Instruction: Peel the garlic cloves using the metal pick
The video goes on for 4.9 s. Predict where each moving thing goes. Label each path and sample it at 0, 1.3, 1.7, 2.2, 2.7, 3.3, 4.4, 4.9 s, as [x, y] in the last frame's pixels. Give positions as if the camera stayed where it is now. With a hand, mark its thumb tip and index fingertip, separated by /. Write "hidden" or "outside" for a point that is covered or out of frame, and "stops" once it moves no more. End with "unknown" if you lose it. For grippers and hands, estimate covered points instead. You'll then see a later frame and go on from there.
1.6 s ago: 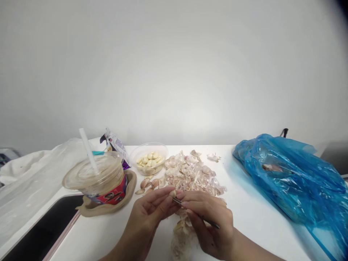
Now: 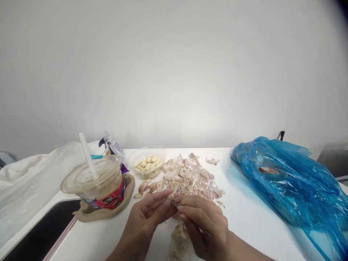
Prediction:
metal pick: [190, 218] [189, 212] [189, 212] [189, 212] [190, 208] [194, 211] stops
right hand: [184, 220]/[177, 212] [184, 212]/[177, 211] [184, 213]/[176, 210] [184, 212]/[176, 211] [185, 209]/[178, 208] [186, 213]/[179, 207] [189, 211]/[180, 207] [189, 212]/[180, 207]

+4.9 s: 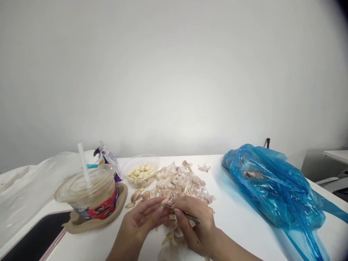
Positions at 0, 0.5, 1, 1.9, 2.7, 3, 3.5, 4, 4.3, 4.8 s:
metal pick: [183, 214] [191, 211] [189, 201] [181, 212] [184, 212] [182, 211] [182, 210] [182, 217] [186, 210] [186, 211]
garlic clove: [164, 203] [167, 215] [166, 198] [163, 203] [164, 203] [164, 203] [164, 205] [165, 202] [165, 203] [166, 205]
left hand: [164, 208]/[165, 198] [170, 218]/[169, 212] [167, 198]/[170, 192] [163, 209]/[163, 199] [164, 211]/[165, 199] [164, 210]/[166, 199] [165, 212]/[168, 202] [166, 208]/[167, 197] [164, 204]/[166, 200] [169, 210]/[170, 203]
right hand: [178, 216]/[170, 211] [189, 211]/[179, 207] [188, 206]/[181, 196] [175, 216]/[170, 205] [176, 218]/[171, 205] [175, 217]/[170, 205] [176, 215]/[170, 206] [177, 217]/[170, 215] [179, 212]/[173, 207] [179, 213]/[173, 211]

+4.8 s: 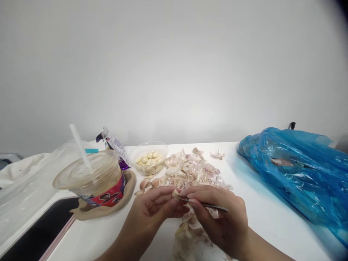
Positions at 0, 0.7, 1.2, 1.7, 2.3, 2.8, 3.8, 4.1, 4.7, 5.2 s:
metal pick: [202, 204] [198, 201] [201, 187] [205, 176] [206, 179] [206, 173] [207, 169] [212, 167] [203, 180] [189, 171]
garlic clove: [176, 194] [174, 193] [173, 189] [169, 187] [164, 179] [161, 174] [162, 173] [165, 182] [166, 181] [159, 177]
left hand: [180, 200]/[181, 192] [179, 197]/[177, 188] [177, 192]/[178, 185] [169, 190]/[171, 181] [165, 181]/[168, 173] [159, 172]/[165, 169] [158, 172]/[160, 169] [164, 179]/[168, 175] [164, 179]/[168, 174] [157, 174]/[159, 169]
right hand: [193, 205]/[186, 203] [192, 204]/[183, 201] [198, 189]/[188, 188] [201, 177]/[194, 177] [201, 180]/[194, 179] [204, 176]/[196, 176] [206, 168]/[201, 168] [209, 167]/[204, 168] [199, 183]/[191, 183] [187, 174]/[178, 170]

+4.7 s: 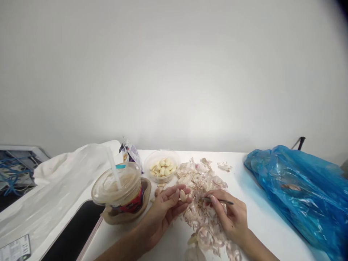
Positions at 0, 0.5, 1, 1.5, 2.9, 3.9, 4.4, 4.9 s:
metal pick: [218, 200] [208, 194] [200, 197] [199, 209] [194, 185] [197, 187] stops
garlic clove: [183, 195] [178, 191] [174, 190] [174, 190] [177, 194] [176, 193] [177, 194] [179, 198]
left hand: [181, 193]/[184, 188] [176, 189]/[177, 182] [175, 189]/[177, 182] [175, 186]/[176, 182] [178, 190]/[183, 188] [177, 191]/[179, 185] [177, 191]/[180, 186] [178, 192]/[183, 191]
right hand: [214, 202]/[207, 202] [206, 195]/[199, 191] [195, 203]/[189, 195] [191, 211]/[184, 202] [191, 183]/[184, 192] [194, 189]/[188, 188] [192, 191]/[187, 190] [195, 190]/[190, 189]

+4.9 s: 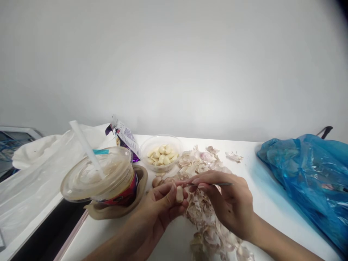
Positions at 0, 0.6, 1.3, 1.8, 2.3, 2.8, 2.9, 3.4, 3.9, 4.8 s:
metal pick: [208, 184] [206, 186] [206, 190] [205, 191] [205, 192] stops
left hand: [179, 187]/[185, 185] [174, 185]/[180, 182] [176, 184]/[183, 181] [180, 187]/[187, 183] [183, 188]/[187, 184] [186, 189]/[188, 185] [186, 189]/[188, 186] [184, 189]/[188, 185] stops
right hand: [202, 188]/[195, 186] [199, 189]/[192, 187] [198, 196]/[191, 192] [198, 197]/[190, 192] [196, 198]/[188, 194] [195, 198]/[187, 196] [195, 199]/[187, 197] stops

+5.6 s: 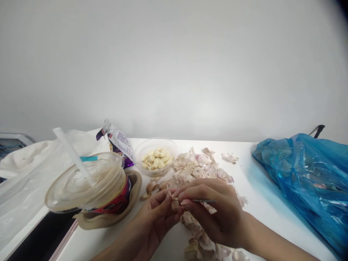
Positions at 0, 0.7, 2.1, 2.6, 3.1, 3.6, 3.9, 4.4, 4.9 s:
metal pick: [194, 200] [194, 201] [195, 203] [194, 202] [195, 205] [210, 197] [211, 197] [205, 198] [201, 201]
left hand: [176, 194]/[180, 191] [176, 195]/[179, 191] [175, 197]/[179, 193] [173, 196]/[177, 191] [170, 191]/[178, 188] [174, 197]/[177, 191] [177, 198]/[177, 191] [173, 196]/[176, 191] [172, 196]/[176, 192]
right hand: [185, 209]/[177, 207] [186, 209]/[177, 208] [186, 211]/[179, 208] [185, 213]/[178, 210] [187, 211]/[178, 210] [197, 199]/[190, 197] [199, 198]/[189, 197] [194, 200]/[186, 201] [190, 207]/[181, 209]

